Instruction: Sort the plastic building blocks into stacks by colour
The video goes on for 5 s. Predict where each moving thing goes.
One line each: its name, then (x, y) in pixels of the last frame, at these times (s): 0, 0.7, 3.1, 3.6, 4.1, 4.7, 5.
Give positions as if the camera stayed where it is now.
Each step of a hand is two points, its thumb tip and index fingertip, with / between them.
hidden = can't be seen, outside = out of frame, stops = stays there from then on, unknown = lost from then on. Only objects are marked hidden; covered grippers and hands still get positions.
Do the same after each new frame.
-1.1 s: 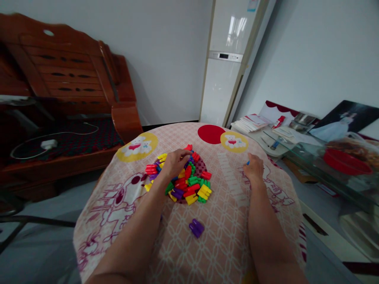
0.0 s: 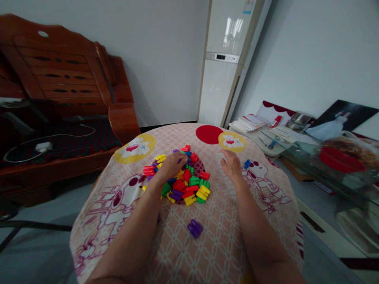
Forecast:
blue plastic block: hidden (195, 167) (249, 164) (257, 162) (253, 165) stops
left hand: (187, 159)/(191, 161) (195, 170)/(199, 167) (201, 162)/(202, 157) (197, 159)/(198, 157) (196, 157)/(196, 156) (163, 153)/(165, 152) (167, 167)/(168, 163)
right hand: (223, 159)/(219, 150) (200, 171)/(195, 168) (247, 163)/(249, 163) (261, 161)/(260, 162) (259, 160)/(253, 163) (262, 160)/(259, 159) (245, 158)/(243, 159)

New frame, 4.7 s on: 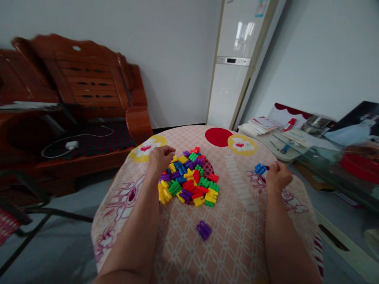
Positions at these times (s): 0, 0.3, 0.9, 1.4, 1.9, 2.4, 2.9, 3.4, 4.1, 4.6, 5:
blue plastic block: hidden hidden hidden (178, 164) (206, 159) (249, 157) (266, 171) stops
blue plastic block: hidden hidden hidden hidden hidden hidden hidden (186, 159) (193, 162) (199, 164) (218, 172)
left hand: (175, 154)/(176, 152) (178, 167)/(178, 163) (176, 161)/(179, 160) (177, 168)/(179, 162) (204, 159)/(202, 155) (210, 160)/(208, 157) (203, 157)/(202, 156) (179, 151)/(179, 149) (188, 171)/(188, 169) (200, 164)/(197, 161) (218, 167)/(215, 164)
right hand: (274, 165)/(272, 163) (256, 161)/(253, 163) (249, 162)/(246, 165) (248, 163)/(246, 166) (226, 164)/(223, 163) (251, 158)/(249, 155) (271, 170)/(268, 170) (272, 168)/(268, 166) (260, 162)/(256, 159) (232, 162)/(228, 162) (220, 171)/(215, 167)

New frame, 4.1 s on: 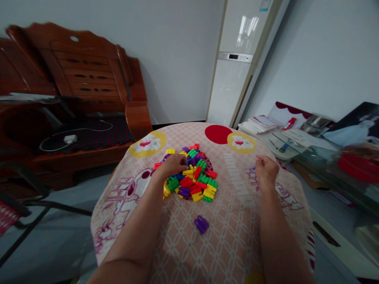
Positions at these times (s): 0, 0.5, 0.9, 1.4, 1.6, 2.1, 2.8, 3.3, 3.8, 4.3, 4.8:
blue plastic block: (192, 158) (198, 161) (216, 169) (272, 165) (266, 168) (265, 168) (265, 168) (265, 168) hidden hidden hidden
blue plastic block: hidden hidden hidden hidden hidden hidden hidden (212, 172) (259, 166) (257, 167) hidden
left hand: (187, 167)/(186, 166) (198, 160)/(196, 157) (216, 164)/(214, 161) (208, 156)/(206, 156) (201, 153)/(199, 152) (177, 160)/(179, 158) (184, 161)/(185, 158) (216, 164)/(215, 158) (206, 156)/(205, 152) (186, 148)/(186, 145) (188, 162)/(188, 160)
right hand: (258, 160)/(255, 157) (230, 159)/(227, 159) (218, 168)/(214, 164) (275, 165)/(274, 163) (269, 165)/(267, 165) (272, 159)/(267, 161) (251, 155)/(247, 158) (211, 170)/(207, 163) (264, 167)/(260, 167) (260, 168)/(259, 167) (251, 161)/(249, 162)

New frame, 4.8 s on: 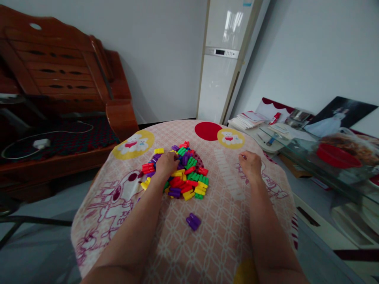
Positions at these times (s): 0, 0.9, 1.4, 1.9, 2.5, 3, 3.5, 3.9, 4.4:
blue plastic block: hidden (222, 158) (256, 163) (253, 164) hidden hidden hidden hidden hidden
blue plastic block: hidden hidden hidden (167, 177) (175, 179) (179, 171) (195, 160) (189, 157) (198, 156)
left hand: (178, 161)/(178, 159) (205, 162)/(204, 157) (188, 152)/(187, 150) (165, 170)/(172, 170) (171, 178)/(176, 175) (182, 168)/(182, 165) (194, 158)/(193, 155) (189, 154)/(189, 151) (197, 153)/(195, 151)
right hand: (240, 156)/(238, 157) (224, 160)/(221, 157) (262, 167)/(255, 162) unknown

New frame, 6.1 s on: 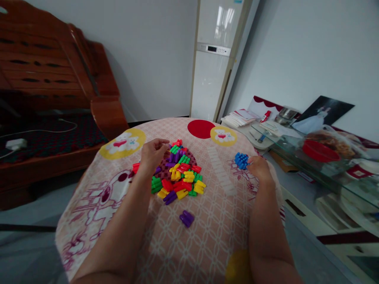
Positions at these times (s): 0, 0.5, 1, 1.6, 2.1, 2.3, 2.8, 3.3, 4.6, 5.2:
blue plastic block: hidden hidden hidden hidden (198, 161) (221, 159) (256, 162) (249, 163) hidden hidden
blue plastic block: hidden hidden hidden hidden (166, 159) (178, 153) (188, 154) (188, 155) (242, 158) (244, 162)
left hand: (170, 146)/(170, 144) (184, 161)/(185, 155) (143, 161)/(140, 162) (153, 165)/(153, 159) (169, 159)/(170, 158) (177, 155)/(179, 152) (185, 155)/(185, 153) (186, 156)/(186, 154) (193, 156)/(193, 154) (182, 152)/(183, 150)
right hand: (250, 166)/(247, 163) (222, 158)/(220, 159) (200, 158)/(198, 155) (177, 151)/(172, 147) (201, 161)/(197, 158) (225, 159)/(224, 157) (258, 162)/(257, 163) (256, 161)/(252, 166) (241, 159)/(240, 161) (237, 163)/(239, 163)

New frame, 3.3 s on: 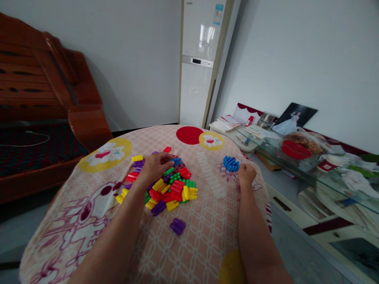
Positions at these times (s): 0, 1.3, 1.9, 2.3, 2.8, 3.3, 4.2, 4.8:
blue plastic block: (176, 162) (229, 161) (231, 165) (220, 165) (198, 178) (198, 169) (223, 165) (225, 166)
left hand: (175, 163)/(175, 161) (181, 163)/(182, 160) (171, 159)/(171, 157) (171, 159)/(172, 157) (196, 174)/(200, 169) (193, 172)/(195, 169) (175, 165)/(178, 163) (154, 170)/(158, 168)
right hand: (243, 163)/(239, 168) (228, 162)/(228, 164) (226, 166)/(227, 166) (219, 164)/(222, 165) (199, 172)/(200, 171) (201, 169)/(202, 168) (221, 166)/(221, 165) (209, 170)/(208, 171)

